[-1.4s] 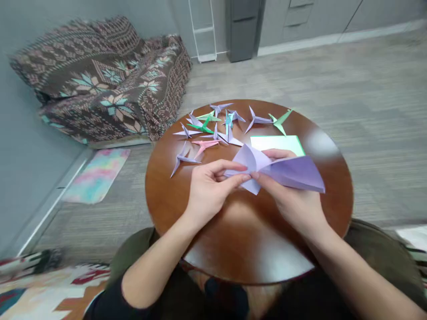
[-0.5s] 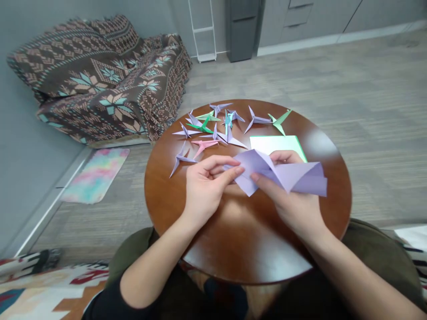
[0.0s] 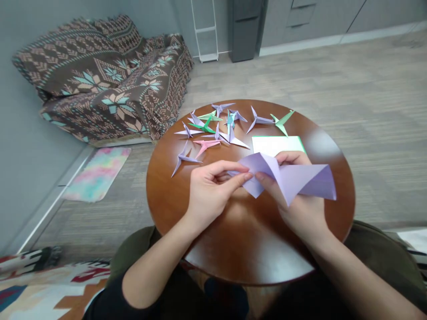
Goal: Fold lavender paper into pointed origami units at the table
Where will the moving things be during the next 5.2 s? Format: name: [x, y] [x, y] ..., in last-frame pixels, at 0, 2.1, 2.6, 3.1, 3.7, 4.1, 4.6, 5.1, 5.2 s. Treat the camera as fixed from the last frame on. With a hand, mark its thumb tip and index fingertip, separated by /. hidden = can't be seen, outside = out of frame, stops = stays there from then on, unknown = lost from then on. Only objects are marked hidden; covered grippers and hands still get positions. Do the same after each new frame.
partly folded lavender paper sheet: [283, 178] [290, 175] [295, 175] [295, 176] [289, 176] [278, 176] [255, 167] [253, 169] [252, 170]
left hand: [254, 176]/[249, 172] [237, 162]/[239, 167] [248, 169]/[242, 171] [259, 179]/[246, 172] [259, 176]/[251, 172] [258, 176]/[252, 179] [240, 170]/[243, 168] [252, 178]/[251, 171] [250, 175]/[250, 170]

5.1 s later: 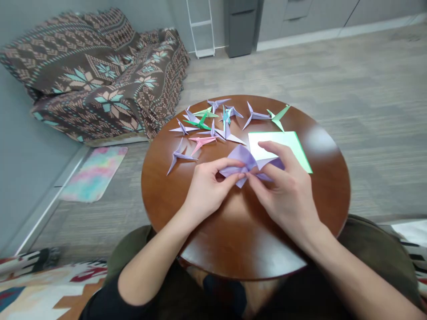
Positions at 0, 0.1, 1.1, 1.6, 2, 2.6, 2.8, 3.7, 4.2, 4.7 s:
partly folded lavender paper sheet: [248, 165] [247, 166] [257, 159] [267, 165] [268, 166] [273, 164] [274, 165] [278, 164] [287, 167] [290, 168]
left hand: [247, 174]/[246, 167] [245, 172]/[246, 167] [241, 162]/[223, 140] [253, 170]/[242, 162] [253, 170]/[242, 169] [250, 173]/[243, 175] [248, 172]/[241, 175] [243, 165]/[237, 164] [250, 170]/[242, 168] [244, 167]/[241, 168]

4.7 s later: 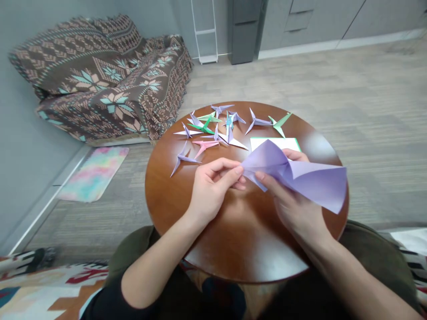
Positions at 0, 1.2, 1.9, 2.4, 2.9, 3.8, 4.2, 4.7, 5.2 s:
partly folded lavender paper sheet: [292, 173] [290, 175] [287, 174] [287, 178] [289, 175] [262, 160] [268, 161] [251, 162] [258, 154]
left hand: [248, 171]/[245, 172] [258, 175]/[250, 177] [256, 179]/[251, 178] [243, 184]/[241, 183] [257, 185]/[246, 185] [254, 185]/[245, 187] [254, 171]/[241, 161] [249, 168]/[248, 176] [254, 168]/[258, 172]
right hand: [259, 173]/[277, 156] [255, 174]/[273, 159] [256, 174]/[273, 160] [253, 177]/[272, 162] [258, 175]/[272, 159] [254, 175]/[270, 166] [254, 168]/[275, 167] [250, 175]/[261, 175] [255, 170]/[257, 169]

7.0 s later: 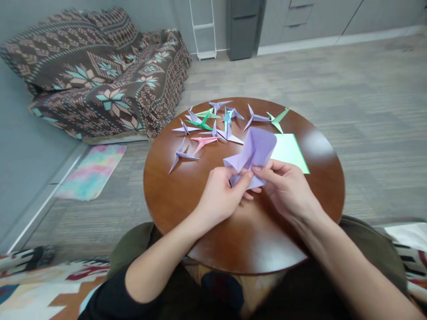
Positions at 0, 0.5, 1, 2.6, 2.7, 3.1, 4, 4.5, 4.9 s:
partly folded lavender paper sheet: [252, 156] [253, 158] [239, 172] [249, 203] [247, 203] [247, 209] [248, 207] stops
left hand: [263, 174]/[260, 182] [259, 174]/[252, 174] [242, 170]/[240, 146] [243, 172]/[240, 187] [241, 168]/[236, 189] [249, 179]/[244, 183] [250, 173]/[241, 185] [249, 172]/[244, 181] [251, 174]/[244, 180]
right hand: [252, 170]/[264, 182] [257, 163]/[265, 173] [242, 176]/[248, 174] [241, 192]/[247, 193] [240, 190]/[247, 194] [241, 190]/[251, 198] [240, 186]/[251, 196] [241, 183]/[252, 191] [241, 182]/[249, 187]

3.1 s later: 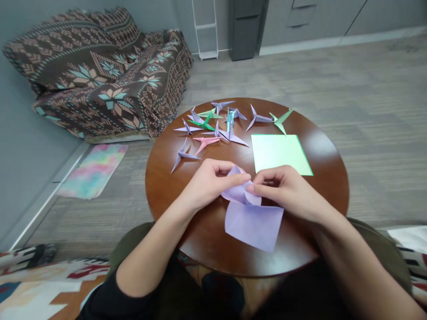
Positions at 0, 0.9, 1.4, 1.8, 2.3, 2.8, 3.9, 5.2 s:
left hand: [253, 180]/[248, 184] [253, 174]/[244, 185] [253, 173]/[247, 181] [255, 175]/[247, 181] [255, 175]/[246, 183] [252, 173]/[245, 185] [249, 166]/[244, 174] [257, 179]/[248, 184]
right hand: [244, 191]/[254, 199] [243, 187]/[254, 197] [244, 183]/[256, 192] [245, 183]/[252, 188] [248, 184]/[253, 194] [244, 182]/[257, 194] [244, 185]/[254, 191] [243, 190]/[251, 197]

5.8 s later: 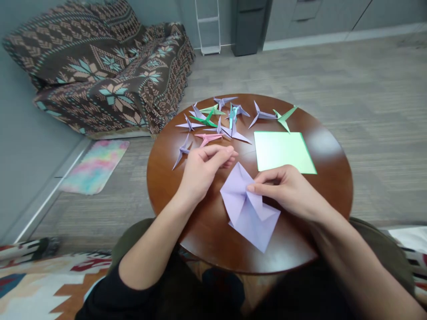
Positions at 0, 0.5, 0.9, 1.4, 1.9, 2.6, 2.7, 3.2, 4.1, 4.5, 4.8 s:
partly folded lavender paper sheet: [249, 206] [248, 206] [253, 205] [255, 206] [247, 202] [250, 206] [250, 204] [251, 202] [246, 173] [257, 184] [249, 166]
left hand: [241, 155]/[240, 158] [256, 173]/[247, 178] [256, 174]/[248, 177] [257, 174]/[251, 176] [244, 166]/[239, 168] [212, 168]/[213, 172] [209, 158]/[210, 163] [248, 178]/[246, 182] [240, 164]/[243, 166] [261, 180]/[255, 169] [250, 165]/[242, 162]
right hand: [244, 191]/[251, 197] [244, 185]/[249, 189] [246, 183]/[249, 184] [251, 182]/[253, 181] [255, 184]/[253, 187] [255, 188]/[251, 193] [254, 186]/[252, 191] [251, 181]/[249, 187] [254, 171]/[261, 173] stops

